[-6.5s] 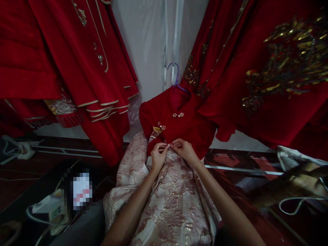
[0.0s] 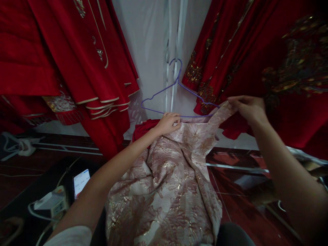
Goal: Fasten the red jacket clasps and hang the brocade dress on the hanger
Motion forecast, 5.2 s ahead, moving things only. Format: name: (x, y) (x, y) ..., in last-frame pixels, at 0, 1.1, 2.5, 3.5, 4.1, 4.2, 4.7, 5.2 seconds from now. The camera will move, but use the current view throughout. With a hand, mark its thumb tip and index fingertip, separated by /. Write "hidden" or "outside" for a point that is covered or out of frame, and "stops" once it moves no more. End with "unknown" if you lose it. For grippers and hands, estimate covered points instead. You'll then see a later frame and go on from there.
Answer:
red jacket with jeweled clasps: (144, 130) (144, 130) (144, 130) (149, 116) (158, 116) (156, 117) (162, 112) (173, 108)
pink-gold brocade dress: (169, 181) (169, 177) (170, 178) (170, 178) (165, 192) stops
purple wire hanger: (178, 97) (180, 94) (178, 94) (178, 93) (178, 93) (177, 93) (179, 79) (179, 79)
left hand: (180, 125)/(179, 125) (140, 114)/(139, 115) (145, 98)/(145, 99) (151, 84)/(151, 87) (162, 94)/(161, 97) (160, 95)/(159, 98) stops
right hand: (230, 99)/(229, 97) (212, 91)/(211, 94) (209, 94)/(209, 97) (206, 97)/(208, 101) (183, 112)/(184, 113) (179, 113)/(178, 111) unknown

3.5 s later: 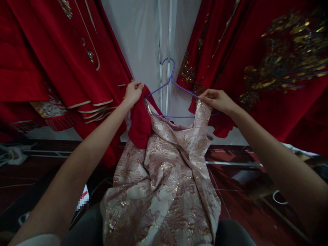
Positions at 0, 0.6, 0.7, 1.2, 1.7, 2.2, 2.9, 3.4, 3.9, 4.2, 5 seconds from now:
red jacket with jeweled clasps: (140, 120) (150, 119) (149, 120) (155, 115) (167, 110) (170, 113) (170, 125) stops
pink-gold brocade dress: (165, 181) (162, 195) stops
purple wire hanger: (172, 94) (171, 94) (171, 94) (172, 80) stops
left hand: (144, 85)/(144, 89) (156, 95)/(155, 99) (154, 96)/(153, 99) (153, 97)/(153, 100) (154, 98)/(155, 101) (156, 101)/(156, 104) (165, 112)/(169, 115) (171, 122)/(168, 116) (171, 121)/(168, 115) (172, 119)/(169, 115) (172, 119)/(170, 112)
right hand: (199, 97)/(201, 101) (177, 113)/(179, 113) (173, 114)/(172, 112) unknown

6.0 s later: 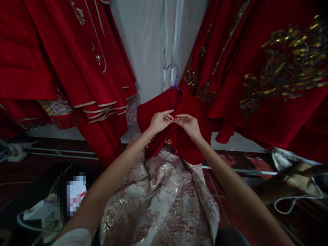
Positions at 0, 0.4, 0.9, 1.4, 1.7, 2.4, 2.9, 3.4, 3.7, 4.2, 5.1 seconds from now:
left hand: (173, 122)/(175, 111) (167, 127)/(170, 120) (155, 135)/(153, 131) (157, 133)/(156, 131) (158, 132)/(158, 128) (158, 131)/(156, 129) (156, 132)/(156, 130) (153, 133)/(154, 130) (152, 144)/(153, 141) (155, 148)/(154, 147) (163, 151)/(163, 148)
right hand: (175, 121)/(177, 117) (173, 129)/(182, 118) (192, 136)/(195, 127) (161, 136)/(159, 130) (161, 130)/(158, 126) (161, 129)/(157, 128) (160, 129)/(158, 128) (158, 141)/(158, 126) (175, 149)/(173, 141) (172, 150)/(173, 148) (174, 149)/(177, 149)

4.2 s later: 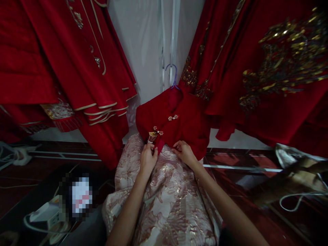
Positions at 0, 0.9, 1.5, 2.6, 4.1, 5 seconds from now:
left hand: (156, 148)/(155, 147) (165, 151)/(164, 148) (165, 152)/(165, 149) (166, 153)/(165, 152) (163, 131)/(164, 130) (180, 120)/(180, 120)
right hand: (173, 150)/(174, 147) (175, 148)/(178, 148) (169, 150)/(170, 150) (170, 152)/(170, 149) (174, 156)/(174, 153) (183, 132)/(183, 130)

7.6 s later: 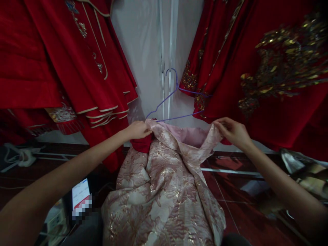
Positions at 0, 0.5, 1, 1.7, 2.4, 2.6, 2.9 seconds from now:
purple wire hanger: (177, 101) (177, 101) (177, 101) (170, 103) stops
left hand: (151, 132)/(147, 133) (156, 136)/(152, 134) (177, 127)/(178, 119) (178, 134)/(177, 120) (179, 134)/(178, 121) (183, 132)/(183, 121) (165, 124)/(167, 120)
right hand: (215, 125)/(214, 124) (207, 125)/(205, 125) (196, 109)/(196, 111) (225, 111)/(225, 111) (218, 109)/(218, 108) (209, 102)/(208, 102) (201, 103)/(200, 103)

